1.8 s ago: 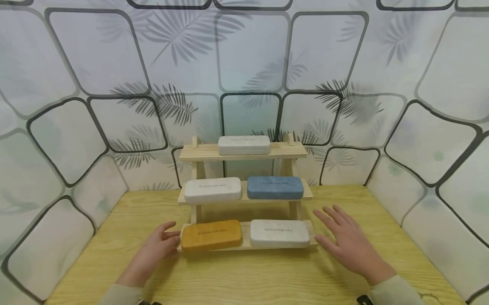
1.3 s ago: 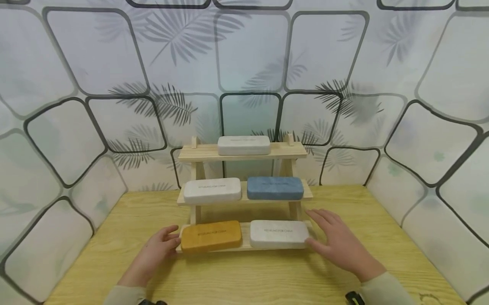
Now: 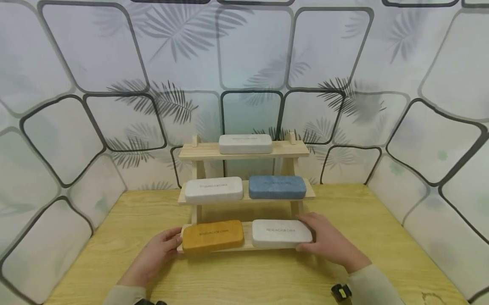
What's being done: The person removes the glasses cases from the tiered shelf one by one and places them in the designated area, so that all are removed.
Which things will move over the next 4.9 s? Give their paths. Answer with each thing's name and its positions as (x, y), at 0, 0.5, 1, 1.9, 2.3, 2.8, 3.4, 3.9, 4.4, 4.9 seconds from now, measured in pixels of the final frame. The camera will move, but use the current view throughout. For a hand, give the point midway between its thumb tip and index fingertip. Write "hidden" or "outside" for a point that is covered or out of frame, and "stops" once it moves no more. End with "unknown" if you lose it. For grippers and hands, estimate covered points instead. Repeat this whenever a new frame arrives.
white glasses case: (282, 233) (282, 232) (283, 234) (287, 235) (291, 235) (299, 229) (316, 224) (330, 220) (342, 217) (347, 212)
right hand: (294, 230) (293, 232) (293, 233) (298, 231) (301, 230) (311, 224) (328, 220) (341, 216) (353, 213) (358, 211)

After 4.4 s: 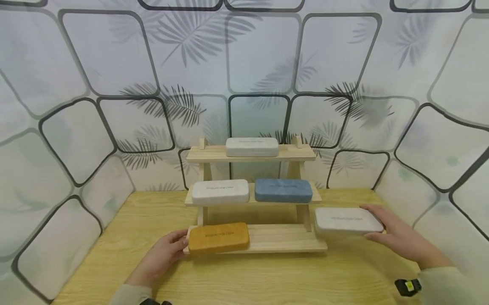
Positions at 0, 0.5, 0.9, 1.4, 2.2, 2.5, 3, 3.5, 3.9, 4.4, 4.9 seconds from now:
white glasses case: (348, 221) (354, 217) (354, 213) (353, 202) (349, 192) (348, 191) (342, 195) (339, 195) stops
right hand: (360, 218) (365, 215) (366, 212) (363, 201) (358, 191) (357, 190) (351, 195) stops

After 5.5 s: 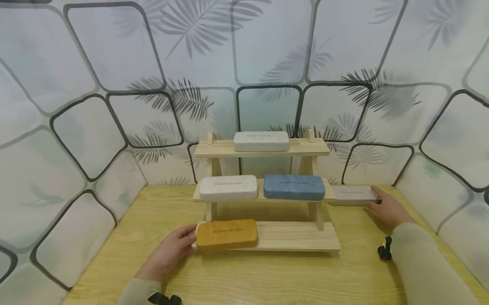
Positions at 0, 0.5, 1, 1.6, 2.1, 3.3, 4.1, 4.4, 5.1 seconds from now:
right hand: (366, 193) (371, 195) (369, 194) (359, 195) (344, 201) (288, 227) (262, 228) (255, 226) (245, 230)

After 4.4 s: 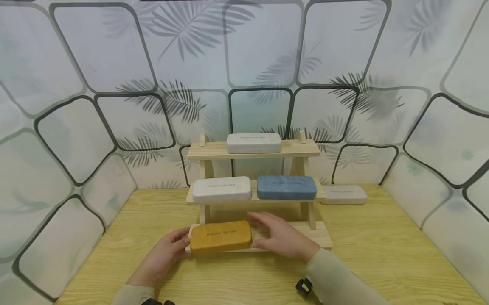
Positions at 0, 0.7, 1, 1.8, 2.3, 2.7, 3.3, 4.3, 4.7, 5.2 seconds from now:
orange glasses case: (222, 236) (220, 236) (221, 237) (221, 237) (225, 240) (235, 240) (251, 235) (300, 230) (325, 226) (350, 222)
right hand: (249, 227) (239, 232) (238, 232) (236, 233) (240, 233) (249, 231) (266, 228) (315, 224) (340, 222) (365, 219)

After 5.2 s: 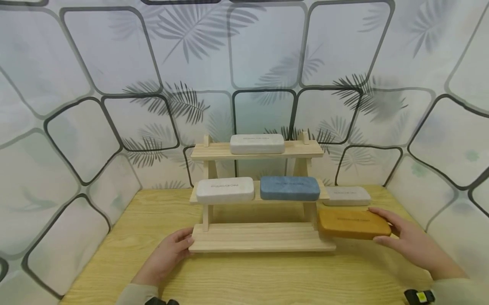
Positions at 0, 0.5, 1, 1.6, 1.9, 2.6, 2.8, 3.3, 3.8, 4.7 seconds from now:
orange glasses case: (354, 224) (364, 214) (355, 213) stops
right hand: (369, 220) (375, 212) (367, 211) (368, 208) (366, 207) (368, 208) (368, 207) (368, 201) (366, 197) (336, 188)

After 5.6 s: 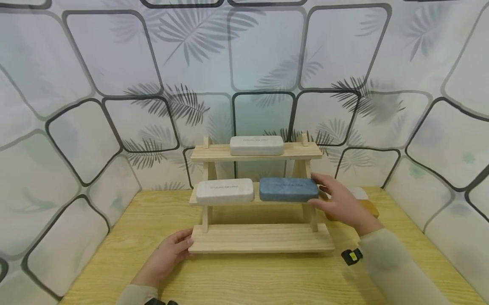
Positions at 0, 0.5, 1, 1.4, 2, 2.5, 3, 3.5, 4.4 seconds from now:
blue glasses case: (289, 190) (289, 189) (288, 189) (289, 189) (296, 196) (319, 196) (348, 205) (366, 216) (360, 227)
right hand: (309, 186) (304, 185) (299, 187) (299, 188) (306, 193) (329, 195) (360, 203) (378, 214) (370, 223)

